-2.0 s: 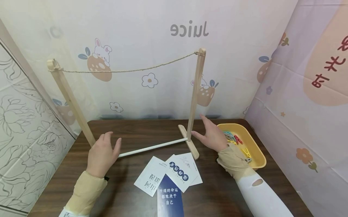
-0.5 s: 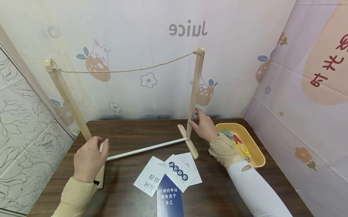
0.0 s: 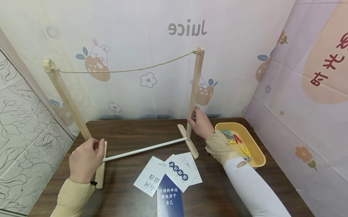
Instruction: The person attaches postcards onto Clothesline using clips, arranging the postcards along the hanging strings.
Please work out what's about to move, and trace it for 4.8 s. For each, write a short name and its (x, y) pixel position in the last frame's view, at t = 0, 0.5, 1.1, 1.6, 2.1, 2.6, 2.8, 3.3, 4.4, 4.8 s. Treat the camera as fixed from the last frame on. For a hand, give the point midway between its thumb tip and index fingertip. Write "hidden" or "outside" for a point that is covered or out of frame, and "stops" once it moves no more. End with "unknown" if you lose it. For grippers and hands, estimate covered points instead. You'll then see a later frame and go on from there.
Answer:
wooden clothesline stand with string: (146, 149) (146, 149) (146, 148) (146, 148) (146, 148) (147, 149) (148, 149) (151, 148) (162, 149) (167, 149)
left hand: (103, 144) (96, 145) (91, 141) (93, 136) (94, 137) (95, 134) (96, 134) (101, 131) (117, 128) (123, 126)
right hand: (196, 113) (195, 114) (195, 114) (195, 114) (196, 114) (198, 114) (199, 115) (204, 116) (219, 122) (225, 123)

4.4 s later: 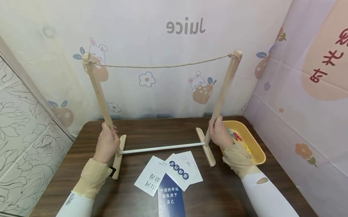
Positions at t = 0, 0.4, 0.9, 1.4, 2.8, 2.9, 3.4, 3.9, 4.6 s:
wooden clothesline stand with string: (162, 148) (167, 149) stops
left hand: (117, 128) (123, 126) (126, 127) stops
right hand: (218, 120) (225, 122) (229, 122) (228, 123) (233, 126) (234, 126) (237, 126) (235, 128) (230, 133)

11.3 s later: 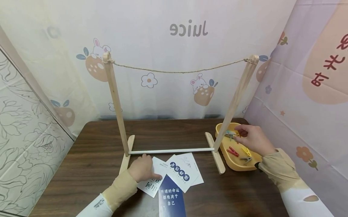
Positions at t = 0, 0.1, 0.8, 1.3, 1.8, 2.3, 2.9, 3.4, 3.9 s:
white postcard with black characters: (153, 177) (153, 176) (152, 177) (152, 176) (152, 175) (151, 173) (150, 167) (150, 167) (149, 164)
yellow clothespin: hidden hidden hidden hidden (227, 134) (221, 133) (218, 133) (215, 133) (210, 133)
left hand: (159, 172) (159, 172) (158, 174) (159, 173) (160, 171) (159, 168) (158, 161) (158, 157) (156, 157)
right hand: (240, 135) (241, 135) (241, 134) (239, 135) (232, 136) (226, 136) (222, 135) (219, 135) (214, 135)

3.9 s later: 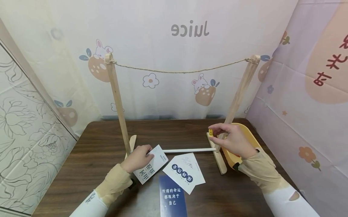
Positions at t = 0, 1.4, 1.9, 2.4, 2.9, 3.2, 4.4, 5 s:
white postcard with black characters: (150, 164) (148, 150) (148, 145) (147, 139) (146, 134) (143, 129) (140, 119) (138, 116)
yellow clothespin: (211, 133) (200, 133) (196, 130) (193, 127) (191, 124) (189, 122) (183, 112) (178, 107)
left hand: (157, 156) (153, 144) (151, 140) (149, 135) (146, 129) (144, 126) (139, 116) (137, 112)
right hand: (215, 135) (208, 133) (206, 132) (203, 128) (201, 125) (200, 124) (194, 113) (188, 108)

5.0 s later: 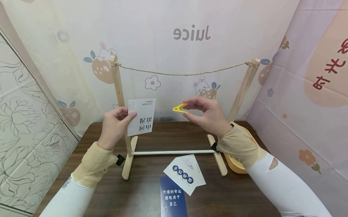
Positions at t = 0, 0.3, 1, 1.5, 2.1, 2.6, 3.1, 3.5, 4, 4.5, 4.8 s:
white postcard with black characters: (141, 116) (140, 113) (140, 109) (139, 105) (138, 100) (138, 98) (138, 96) (138, 94) (137, 92) stops
yellow clothespin: (180, 108) (178, 105) (174, 97) (172, 89) (165, 81) (160, 74) (155, 69) (151, 67) (146, 67) (142, 68) (140, 68)
left hand: (140, 113) (139, 110) (138, 105) (137, 100) (136, 96) (136, 94) (136, 91) (136, 89) (134, 87) (133, 85) (131, 85)
right hand: (189, 109) (188, 106) (184, 98) (181, 89) (175, 81) (169, 74) (164, 69) (159, 67) (154, 65) (149, 63) (148, 63)

